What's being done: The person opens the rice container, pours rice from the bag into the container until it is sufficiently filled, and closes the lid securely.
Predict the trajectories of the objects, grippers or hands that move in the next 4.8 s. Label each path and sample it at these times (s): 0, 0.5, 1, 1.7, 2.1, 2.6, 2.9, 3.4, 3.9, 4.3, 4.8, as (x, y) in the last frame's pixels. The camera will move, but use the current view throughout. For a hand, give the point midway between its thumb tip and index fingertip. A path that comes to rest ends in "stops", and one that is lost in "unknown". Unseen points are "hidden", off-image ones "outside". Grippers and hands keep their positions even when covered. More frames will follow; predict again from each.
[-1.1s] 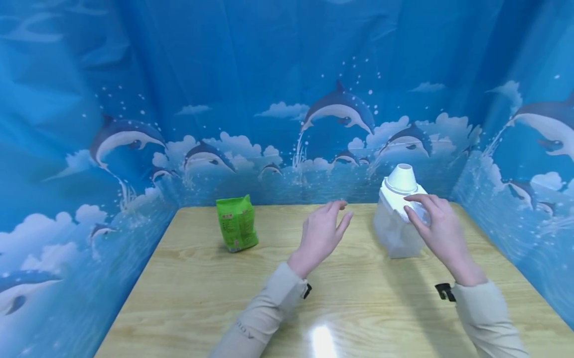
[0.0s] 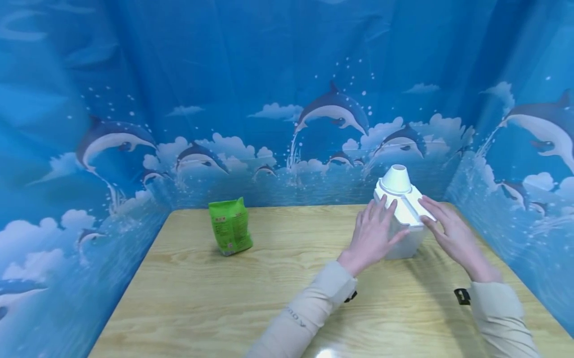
white plastic rice container: (398, 216) (398, 215) (396, 217) (390, 218) (388, 220) (386, 221) (385, 222) (380, 224) (376, 226) (372, 227) (368, 228)
left hand: (402, 215) (408, 217) (405, 218) (398, 220) (394, 223) (391, 225) (389, 226) (385, 228) (379, 229) (376, 231) unknown
right hand: (421, 208) (420, 209) (417, 212) (410, 215) (407, 218) (403, 221) (401, 223) (395, 225) (391, 226) (387, 228) (383, 230)

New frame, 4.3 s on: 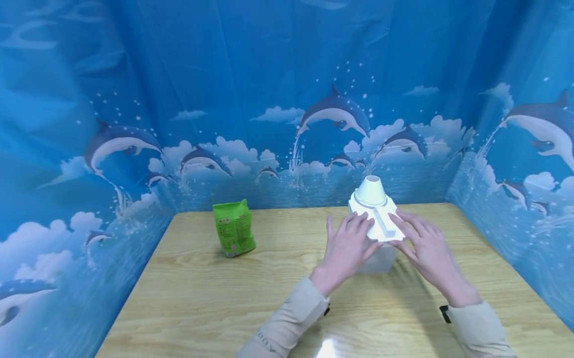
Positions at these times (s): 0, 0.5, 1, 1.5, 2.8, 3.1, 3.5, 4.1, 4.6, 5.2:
white plastic rice container: (374, 227) (370, 228) (366, 229) (362, 230) (351, 233) (347, 233) (344, 234) (338, 235) (335, 237) (328, 237)
right hand: (389, 228) (385, 230) (380, 231) (377, 233) (365, 237) (361, 237) (357, 238) (350, 239) (347, 240) (341, 241)

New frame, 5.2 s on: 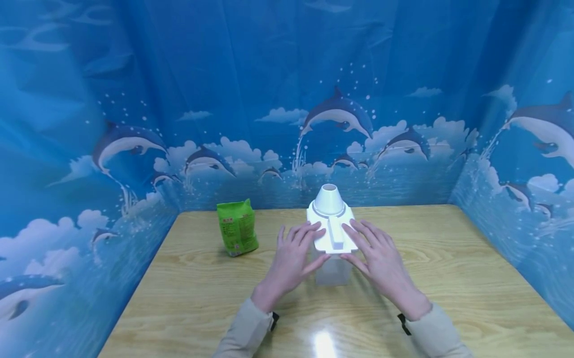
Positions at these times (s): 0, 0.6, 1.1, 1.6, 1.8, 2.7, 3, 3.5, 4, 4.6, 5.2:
white plastic rice container: (331, 237) (327, 236) (325, 238) (324, 237) (323, 237) stops
right hand: (343, 241) (339, 241) (337, 241) (337, 241) (336, 241) (333, 246) (332, 246) (323, 239) (315, 238) stops

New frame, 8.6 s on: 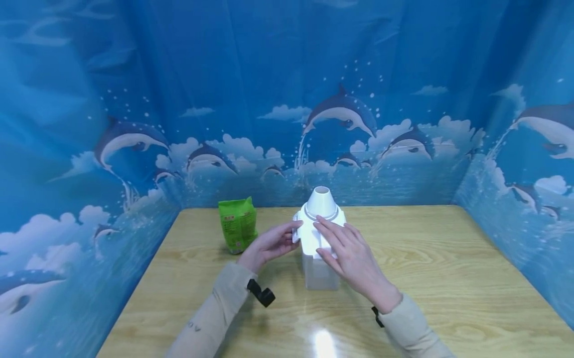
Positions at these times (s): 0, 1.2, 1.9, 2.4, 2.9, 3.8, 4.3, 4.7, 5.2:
left hand: (302, 226) (297, 221) (304, 228) (310, 235) stops
right hand: (316, 238) (316, 238) (317, 237) (317, 237) (317, 237) (331, 228) (347, 219) (343, 223) (341, 226)

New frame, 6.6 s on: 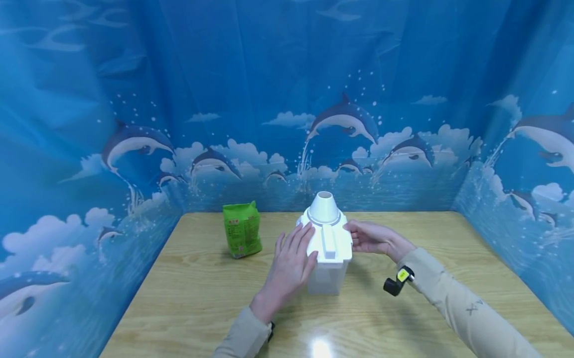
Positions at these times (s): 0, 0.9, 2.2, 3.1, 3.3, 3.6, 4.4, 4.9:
right hand: (342, 230) (347, 224) (333, 241) (336, 242) (339, 242) (344, 241) (348, 247) (348, 240)

